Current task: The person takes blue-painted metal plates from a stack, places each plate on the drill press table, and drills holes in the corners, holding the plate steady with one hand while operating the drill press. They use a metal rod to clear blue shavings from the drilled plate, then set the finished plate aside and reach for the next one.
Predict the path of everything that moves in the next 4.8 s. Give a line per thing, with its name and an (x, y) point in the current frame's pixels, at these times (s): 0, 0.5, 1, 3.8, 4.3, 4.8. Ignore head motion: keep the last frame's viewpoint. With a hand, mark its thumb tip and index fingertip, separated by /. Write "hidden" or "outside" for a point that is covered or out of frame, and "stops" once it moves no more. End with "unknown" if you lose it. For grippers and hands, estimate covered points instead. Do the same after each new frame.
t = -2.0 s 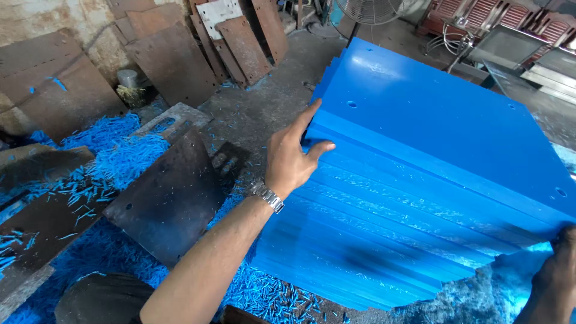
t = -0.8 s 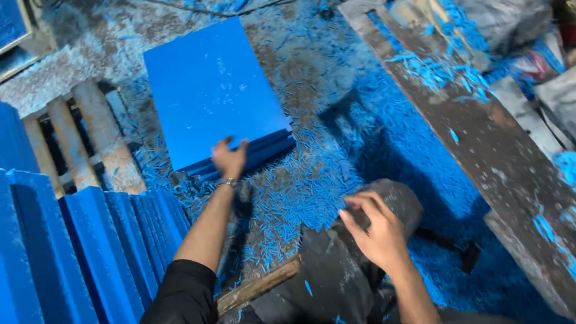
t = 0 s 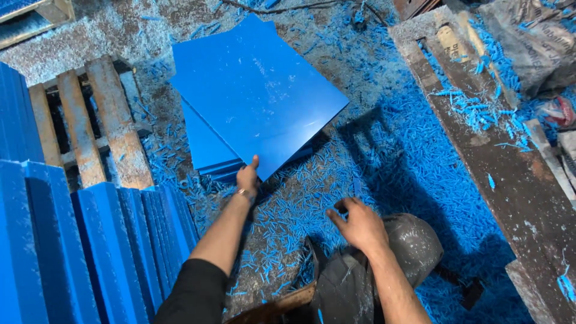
blue rectangular plate: (259, 95) (280, 136) (322, 172) outside outside outside
left hand: (256, 155)/(252, 164) (320, 189)/(313, 195) (203, 168)/(225, 172) outside outside (472, 323)/(453, 312)
right hand: (330, 213)/(337, 210) (340, 158)/(346, 164) (397, 185)/(399, 192) unknown

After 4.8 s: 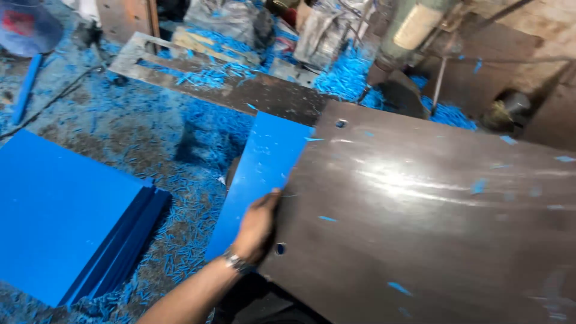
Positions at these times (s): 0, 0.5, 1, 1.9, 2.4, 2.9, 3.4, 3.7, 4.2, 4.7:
dark metal template with corner holes: (432, 225) (324, 212) (316, 218) (312, 212) (306, 218) (277, 208) (278, 185) (280, 185) (292, 174) (284, 183)
left hand: (276, 191)/(280, 196) (205, 198)/(206, 203) (203, 201)/(201, 204) (211, 198)/(200, 206) (210, 199)/(193, 201) (175, 219)/(176, 228) (177, 206)/(181, 218) (179, 202)/(183, 214) (198, 186)/(203, 202) (186, 211)/(189, 220)

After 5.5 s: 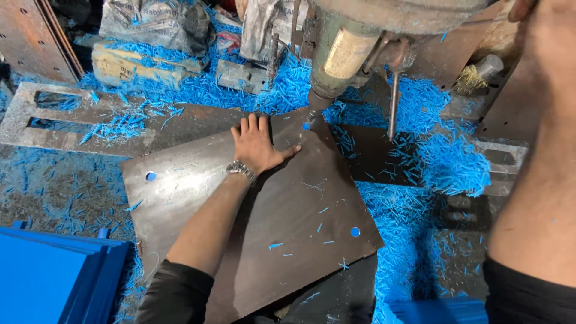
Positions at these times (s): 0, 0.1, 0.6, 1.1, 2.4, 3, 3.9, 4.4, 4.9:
drill press feed lever: (481, 16) (484, 19) (435, 109) (425, 100) (408, 103) (407, 100) (398, 100) stops
right hand: (554, 8)/(534, 15) (539, 13)/(519, 19) (455, 138)/(452, 127) (424, 100)/(430, 115) (408, 117)/(410, 110) (403, 114)/(405, 100) (395, 118)/(395, 103) (390, 118)/(390, 103) (389, 117)/(388, 106)

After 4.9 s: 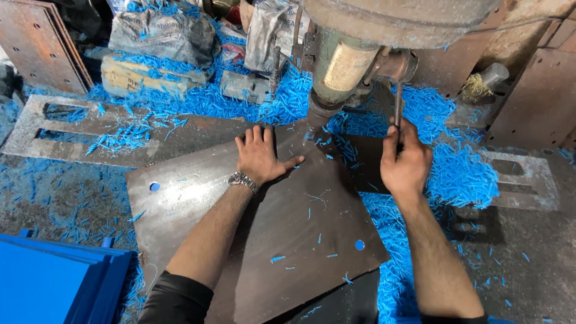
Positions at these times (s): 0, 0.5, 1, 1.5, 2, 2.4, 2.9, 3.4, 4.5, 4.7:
drill press feed lever: (398, 113) (395, 112) (393, 110) (391, 109) (389, 110) (388, 109) (387, 106) (386, 104) (380, 98) (383, 100)
right hand: (393, 128)/(392, 118) (390, 126)/(387, 118) (387, 124)/(384, 118) (376, 123)/(381, 132) (374, 119)/(375, 136) (373, 119)/(375, 135) (370, 115)/(372, 131) (369, 111)/(371, 124) (368, 102)/(370, 113) (370, 100)/(372, 113)

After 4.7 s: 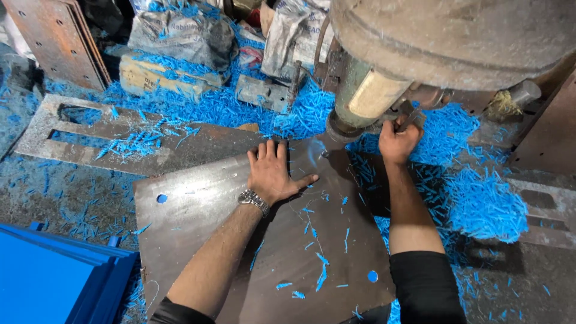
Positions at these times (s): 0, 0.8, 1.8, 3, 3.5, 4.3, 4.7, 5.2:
drill press feed lever: (408, 117) (405, 114) (402, 111) (425, 136) (414, 126) (402, 114) (403, 115) hidden
right hand: (393, 116)/(395, 130) (391, 124)/(387, 136) (384, 113)/(390, 108) (390, 138)/(398, 134) (389, 120)/(393, 120) (386, 105)/(388, 101) (388, 104)/(389, 109) (389, 103)/(394, 102)

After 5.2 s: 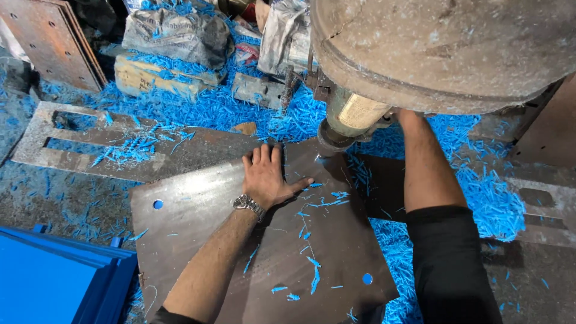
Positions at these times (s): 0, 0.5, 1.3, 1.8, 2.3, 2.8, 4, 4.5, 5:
dark metal template with corner holes: (264, 248) (266, 249) (265, 248) (267, 256) (260, 283) (264, 285) (205, 266) (224, 289) (254, 270)
left hand: (311, 185)/(279, 149) (310, 185)/(280, 150) (314, 184)/(277, 148) (318, 193)/(283, 156) outside outside (105, 280)/(108, 279) (114, 304)/(118, 287) (151, 263)/(155, 247)
right hand: (385, 102)/(391, 101) (372, 101)/(384, 94) outside/(482, 203) (428, 220)/(413, 211) (467, 270)/(445, 266) (372, 293)/(385, 291) outside/(340, 293) outside outside

